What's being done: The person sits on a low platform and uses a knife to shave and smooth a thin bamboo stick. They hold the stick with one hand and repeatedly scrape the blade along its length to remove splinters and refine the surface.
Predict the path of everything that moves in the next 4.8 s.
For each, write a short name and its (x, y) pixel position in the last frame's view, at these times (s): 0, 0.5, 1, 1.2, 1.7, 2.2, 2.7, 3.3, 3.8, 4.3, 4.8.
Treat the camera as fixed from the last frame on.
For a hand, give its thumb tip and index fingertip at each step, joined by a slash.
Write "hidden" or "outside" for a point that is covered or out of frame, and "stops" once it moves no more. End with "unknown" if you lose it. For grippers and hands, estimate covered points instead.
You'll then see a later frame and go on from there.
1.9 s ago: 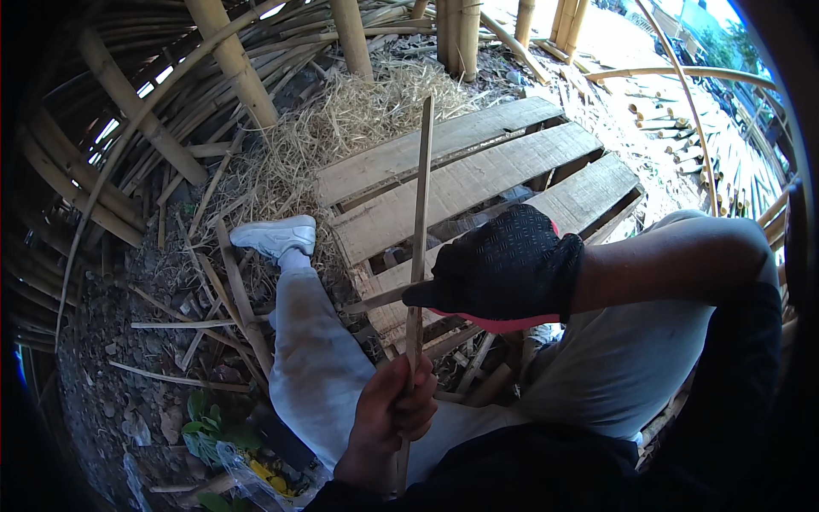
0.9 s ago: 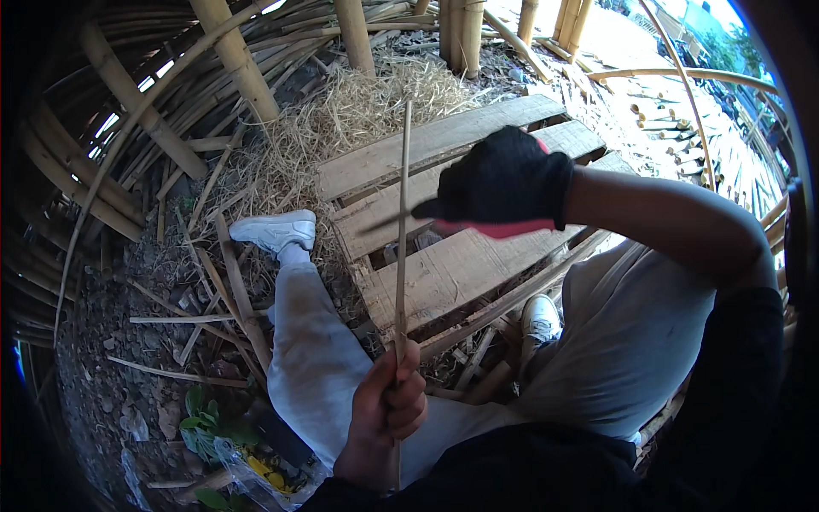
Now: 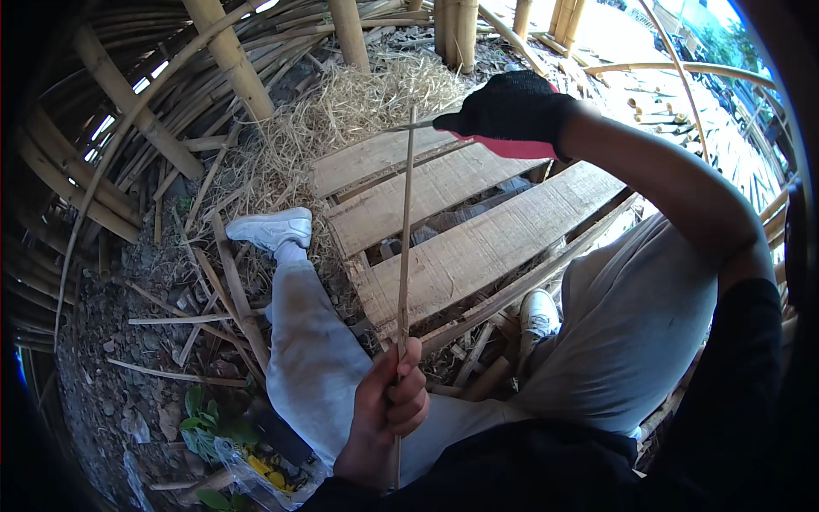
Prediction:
thin bamboo stick: (403, 297) (352, 287) (381, 286) (399, 289) (401, 290) (402, 290) (391, 295) (376, 295) (389, 292) (407, 292) (391, 293)
knife with pink handle: (435, 123) (408, 255) (403, 287) (399, 295) (397, 297) (393, 213) (411, 147) (407, 175) (404, 225) (399, 244) (410, 177)
left hand: (385, 347)/(398, 372) (347, 358)/(350, 380) (369, 360)/(375, 386) (382, 358)/(388, 384) (381, 360)/(390, 386) (385, 359)/(393, 384) (376, 356)/(383, 383) (368, 355)/(374, 382) (375, 360)/(385, 388) (389, 360)/(395, 389) (378, 361)/(387, 389)
right hand: (442, 157)/(456, 157) (417, 276)/(449, 242) (402, 248)/(418, 225) (406, 238)/(424, 226) (405, 212)/(422, 195) (403, 175)/(450, 179) (412, 150)/(452, 172) (409, 173)/(462, 191) (411, 177)/(455, 189) (403, 166)/(464, 188) (420, 162)/(443, 165)

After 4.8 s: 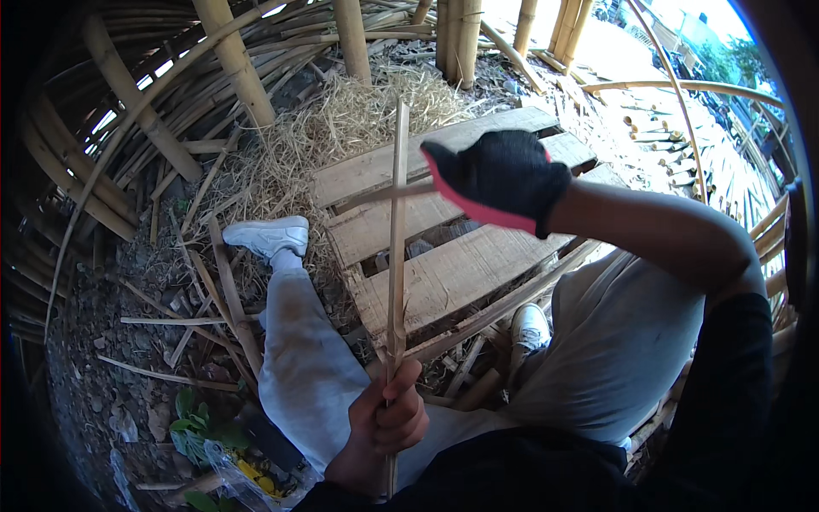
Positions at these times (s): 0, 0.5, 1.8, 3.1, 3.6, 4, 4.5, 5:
thin bamboo stick: (395, 300) (401, 302) (408, 325) (392, 331) (395, 332) (399, 330) (406, 331) (392, 326)
knife with pink handle: (420, 188) (445, 129) (395, 255) (403, 246) (408, 247) (413, 193) (410, 217) (452, 110)
left hand: (379, 365)/(386, 392) (383, 358)/(389, 385) (378, 351)/(407, 377) (371, 362)/(394, 385) (374, 358)/(396, 384) (380, 355)/(399, 380) (385, 354)/(403, 381) (371, 354)/(388, 380)
right hand: (431, 175)/(451, 179) (435, 120)/(482, 159) (403, 286)/(427, 266) (423, 280)/(451, 248) (426, 253)/(449, 224) (424, 227)/(447, 203) (428, 217)/(452, 192) (449, 134)/(475, 133)

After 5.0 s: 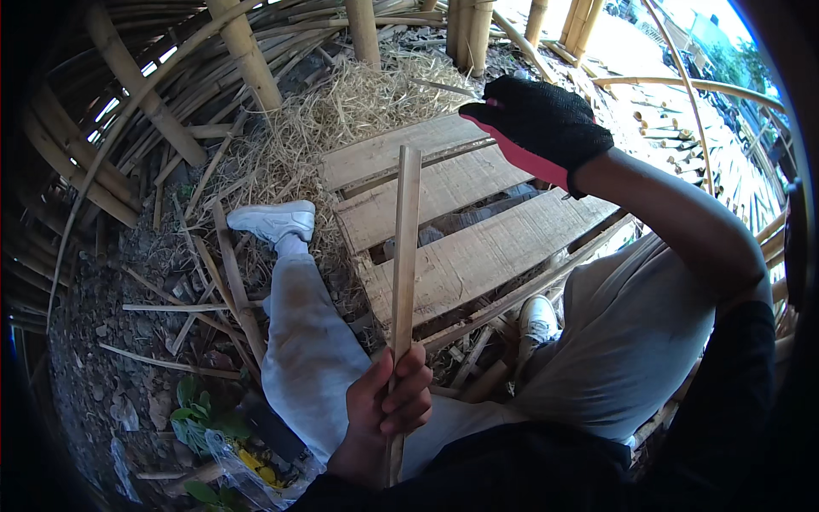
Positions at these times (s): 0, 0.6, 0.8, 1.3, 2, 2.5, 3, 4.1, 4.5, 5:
thin bamboo stick: (402, 316) (397, 323) (397, 320) (395, 327) (396, 324) (394, 325) (405, 328) (397, 328) (402, 317) (434, 323)
knife with pink handle: (467, 92) (411, 298) (426, 260) (395, 300) (397, 299) (413, 160) (415, 173) (400, 209) (416, 121) (403, 319)
left hand: (379, 346)/(397, 373) (375, 343)/(397, 372) (372, 335)/(392, 363) (379, 342)/(400, 369) (361, 347)/(387, 375) (370, 336)/(393, 365) (383, 347)/(405, 377) (373, 349)/(400, 380) (379, 342)/(400, 373) (405, 347)/(442, 368)
right hand: (464, 117)/(491, 117) (436, 308)/(454, 264) (442, 278)/(453, 232) (434, 304)/(438, 273) (413, 294)/(437, 262) (430, 170)/(465, 144) (426, 176)/(466, 154) (413, 226)/(449, 207) (448, 159)/(446, 135) (443, 306)/(445, 269)

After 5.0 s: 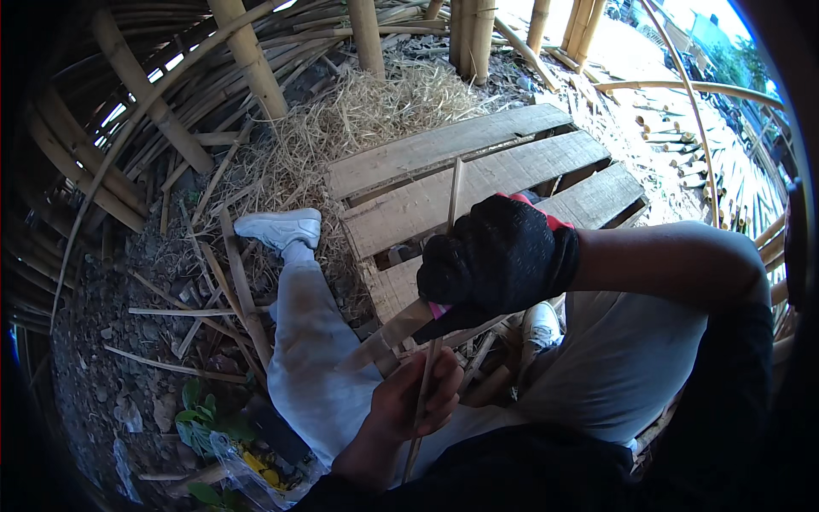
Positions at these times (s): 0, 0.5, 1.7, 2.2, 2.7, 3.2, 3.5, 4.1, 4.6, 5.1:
thin bamboo stick: (436, 326) (445, 298) (405, 306) (422, 292) (394, 290) (423, 294) (426, 292) (434, 284) (413, 284) (412, 307)
knife with pink handle: (407, 321) (405, 228) (425, 254) (473, 148) (462, 152) (451, 109) (459, 103) (445, 221) (430, 294) (423, 257)
left hand: (408, 349)/(444, 369) (415, 348)/(434, 384) (383, 334)/(408, 369) (390, 352)/(415, 391) (366, 345)/(392, 380) (383, 352)/(411, 393) (393, 356)/(418, 399) (386, 368)/(415, 411) (377, 351)/(407, 391) (385, 340)/(408, 374)
right hand: (445, 310)/(447, 273) (431, 254)/(449, 202) (444, 263)/(472, 241) (471, 144)/(509, 151) (482, 168)/(476, 159) (482, 141)/(491, 157) (478, 147)/(482, 155) (464, 123)/(482, 149) (453, 287)/(459, 267) (462, 247)/(452, 238)

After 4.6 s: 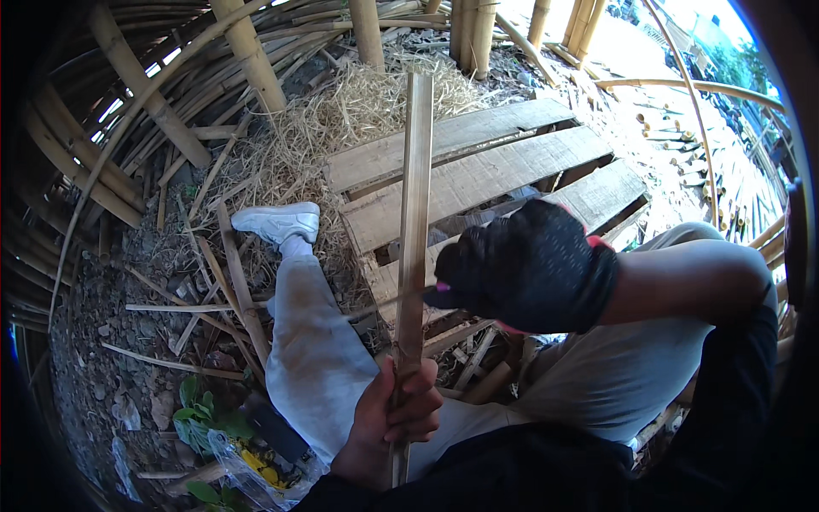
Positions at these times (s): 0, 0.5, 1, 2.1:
thin bamboo stick: (411, 282) (409, 305) (404, 300) (413, 307)
knife with pink handle: (429, 292) (421, 254) (485, 82) (423, 259)
left hand: (375, 351)/(406, 391) (384, 339)/(407, 374) (379, 337)/(402, 368) (403, 348)/(431, 373)
right hand: (452, 284)/(458, 263) (460, 243)/(450, 234) (483, 109)/(491, 102) (453, 252)/(462, 240)

